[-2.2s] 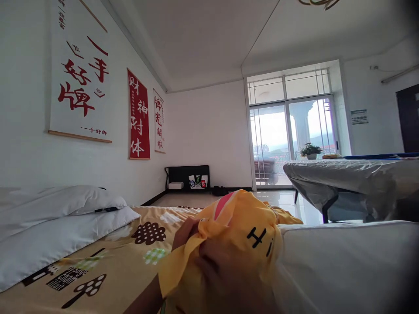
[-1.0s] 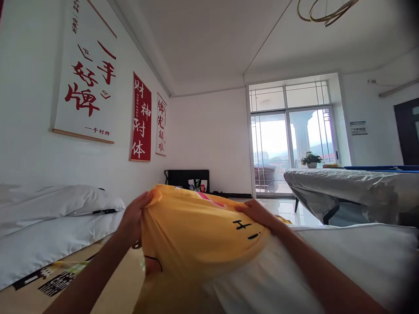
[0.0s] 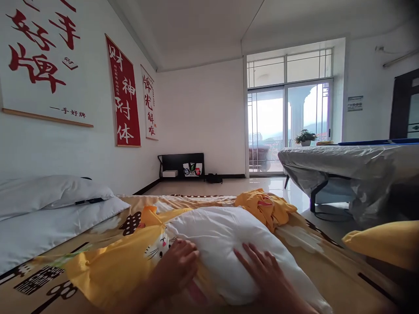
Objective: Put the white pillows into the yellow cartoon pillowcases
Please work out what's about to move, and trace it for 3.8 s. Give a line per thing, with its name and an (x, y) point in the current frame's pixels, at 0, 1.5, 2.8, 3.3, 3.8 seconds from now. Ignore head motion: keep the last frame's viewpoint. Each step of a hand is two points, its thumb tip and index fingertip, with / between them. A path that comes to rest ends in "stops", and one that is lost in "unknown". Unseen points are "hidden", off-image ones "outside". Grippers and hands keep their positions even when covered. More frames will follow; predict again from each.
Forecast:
yellow cartoon pillowcase: (128, 262) (127, 260) (182, 249) (187, 243) (211, 225)
white pillow: (232, 249) (220, 287) hidden outside (226, 289)
left hand: (195, 268)/(200, 259) (181, 237)/(185, 229) (192, 288)/(191, 277) (187, 283)/(186, 264) (169, 226)/(165, 219)
right hand: (257, 274)/(234, 252) (200, 259)/(200, 226) unknown

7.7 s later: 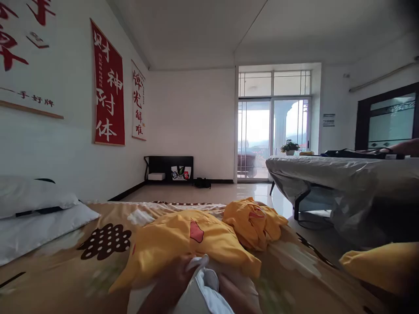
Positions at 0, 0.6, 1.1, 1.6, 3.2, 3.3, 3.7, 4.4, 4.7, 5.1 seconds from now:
yellow cartoon pillowcase: (183, 240) (183, 240) (183, 240) (188, 239) (172, 234) (175, 233) (182, 234) (187, 230) (185, 225) (184, 229)
white pillow: (200, 288) (196, 296) (209, 282) (204, 297) (236, 279) (237, 279) (229, 290) (257, 278) (252, 277) (250, 277)
left hand: (198, 263)/(197, 261) (215, 291)/(212, 282) unknown

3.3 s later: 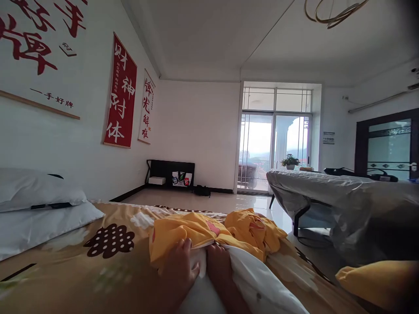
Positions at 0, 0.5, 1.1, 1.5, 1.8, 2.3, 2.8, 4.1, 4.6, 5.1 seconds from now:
yellow cartoon pillowcase: (188, 231) (192, 233) (198, 229) (195, 225) (197, 228) (190, 244) (191, 242) (203, 237) (202, 230) (210, 225)
white pillow: (239, 279) (233, 287) (258, 278) (253, 277) (251, 277) (249, 271) hidden (229, 300) (224, 302) (220, 304)
left hand: (192, 260)/(191, 244) (178, 248)/(179, 249) (208, 265)/(216, 257) (191, 251)/(196, 249) (190, 257)/(194, 275) (221, 288)/(222, 290) (199, 259)/(198, 261) (205, 255)/(205, 235) (176, 214)/(169, 226) (196, 262)/(198, 250)
right hand: (209, 249)/(202, 248) (188, 293)/(185, 273) (214, 256)/(211, 249) (215, 260)/(213, 241) (206, 268)/(202, 246) (212, 278)/(205, 279) unknown

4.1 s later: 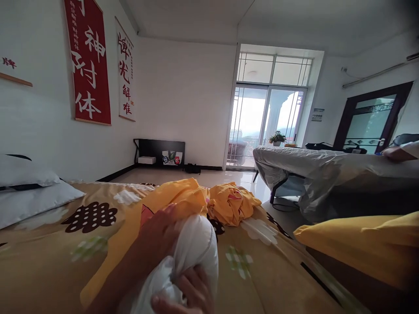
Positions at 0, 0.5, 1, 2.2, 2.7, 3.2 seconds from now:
yellow cartoon pillowcase: (160, 211) (162, 203) (171, 198) (153, 209) (133, 206) (187, 236)
white pillow: (190, 262) (185, 264) (181, 266) (150, 277) (170, 245) outside
left hand: (171, 226)/(174, 208) (139, 189)/(133, 202) (163, 233)/(168, 221) (140, 238)/(144, 232) (170, 222)/(177, 219) (175, 168)/(176, 178)

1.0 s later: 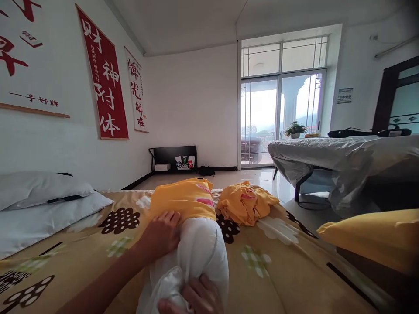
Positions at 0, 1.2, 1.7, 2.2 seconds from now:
yellow cartoon pillowcase: (181, 201) (165, 211) (148, 208) (180, 222)
white pillow: (193, 260) (167, 268) (181, 240) (134, 281)
left hand: (176, 232)/(180, 222) (156, 234)/(159, 230) (177, 219)/(182, 217) (167, 175)/(171, 182)
right hand: (167, 306)/(168, 301) (163, 250)/(158, 236) (152, 272)/(162, 238) unknown

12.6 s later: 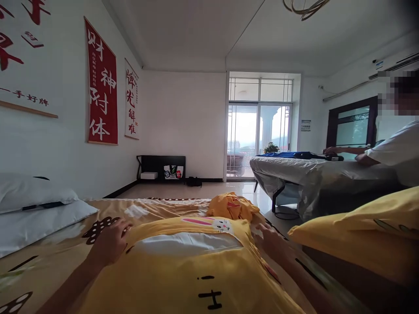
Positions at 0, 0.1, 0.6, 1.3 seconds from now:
yellow cartoon pillowcase: (187, 266) (187, 269) (185, 298) (197, 270)
right hand: (255, 233)/(252, 234) (242, 219)/(240, 221) (222, 256)/(220, 259) (235, 242)/(229, 228)

